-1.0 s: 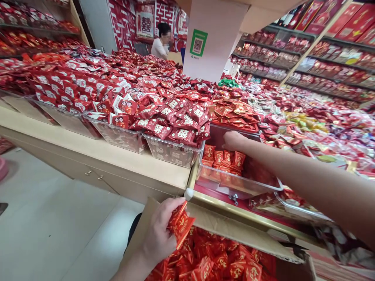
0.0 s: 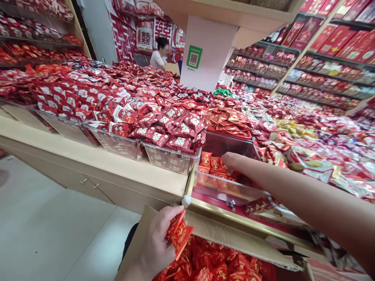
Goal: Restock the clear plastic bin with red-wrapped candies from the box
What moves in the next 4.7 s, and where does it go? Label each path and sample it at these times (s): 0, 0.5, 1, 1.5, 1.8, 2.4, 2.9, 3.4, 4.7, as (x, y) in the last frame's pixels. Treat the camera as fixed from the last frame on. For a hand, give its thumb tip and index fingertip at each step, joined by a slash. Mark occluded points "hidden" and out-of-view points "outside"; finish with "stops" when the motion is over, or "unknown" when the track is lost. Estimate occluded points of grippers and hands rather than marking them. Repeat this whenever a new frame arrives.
small stack of red-wrapped candies: (179, 233) (178, 233) (173, 219) (215, 234) (193, 238) (165, 217) (172, 228) (173, 229) (172, 231)
left hand: (181, 226)/(184, 209) (180, 227)/(184, 211) (186, 222)/(183, 209) (231, 259)/(223, 228) (211, 249)/(201, 219) (176, 219)/(170, 205) (178, 230)/(181, 222) (180, 230)/(182, 222) (177, 231)/(182, 223)
right hand: (228, 174)/(222, 166) (224, 169)/(219, 162) (213, 176)/(209, 171) (227, 260)/(215, 238) (286, 218)/(290, 194) unknown

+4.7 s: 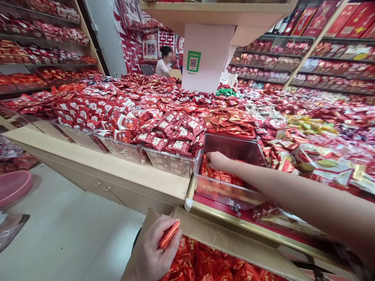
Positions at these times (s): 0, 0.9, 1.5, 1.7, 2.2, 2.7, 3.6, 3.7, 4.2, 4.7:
red-wrapped candy: hidden hidden hidden hidden hidden hidden hidden hidden (207, 165) (213, 147)
right hand: (209, 166)/(208, 163) (208, 176)/(206, 164) (208, 176)/(207, 165) (210, 177)/(211, 176) (213, 183)/(215, 185) (206, 181)/(202, 167) (205, 175)/(204, 166) (205, 176)/(206, 167) (205, 176)/(204, 161) (209, 151)/(210, 149)

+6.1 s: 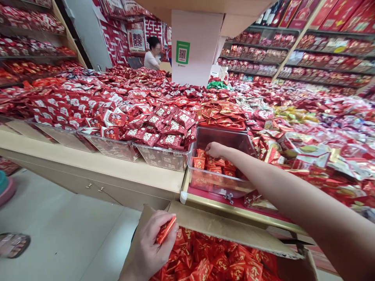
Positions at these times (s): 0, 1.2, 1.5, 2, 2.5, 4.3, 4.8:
right hand: (206, 155)/(204, 154) (197, 168)/(195, 149) (198, 162)/(197, 146) (218, 168)/(214, 167) (221, 176)/(218, 176) (224, 183)/(226, 186) (235, 192)/(234, 189)

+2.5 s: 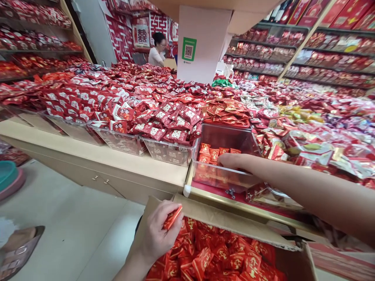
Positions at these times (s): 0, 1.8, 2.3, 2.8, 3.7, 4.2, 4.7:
right hand: (224, 171)/(221, 171) (227, 177)/(229, 180) (237, 186)/(236, 183) unknown

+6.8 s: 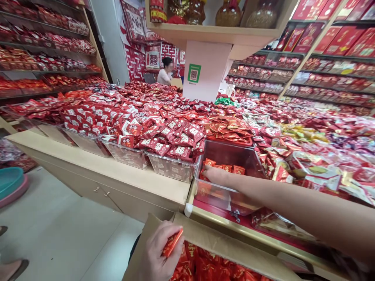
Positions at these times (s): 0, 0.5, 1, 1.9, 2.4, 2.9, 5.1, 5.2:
small stack of red-wrapped candies: (172, 242) (173, 242) (175, 242) (173, 244) (170, 231) (194, 171) (215, 171) (215, 171)
left hand: (178, 240)/(182, 233) (179, 240)/(184, 233) (181, 240)/(185, 232) (179, 240)/(184, 233) (172, 233)/(175, 228) (190, 158)/(194, 157) (219, 172)/(217, 166) unknown

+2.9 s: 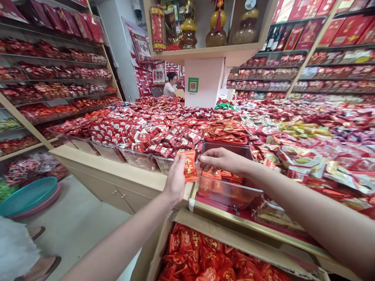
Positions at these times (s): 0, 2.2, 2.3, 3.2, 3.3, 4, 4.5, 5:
small stack of red-wrapped candies: (189, 165) (215, 169) (216, 169) (216, 169) (217, 169) hidden hidden hidden
left hand: (185, 154)/(189, 154) (219, 169)/(217, 164) unknown
right hand: (198, 159)/(201, 166) (230, 171)/(228, 171) (230, 171)/(227, 170) (227, 176)/(225, 173) (228, 177)/(227, 177) (266, 277)/outside outside/(265, 275) outside

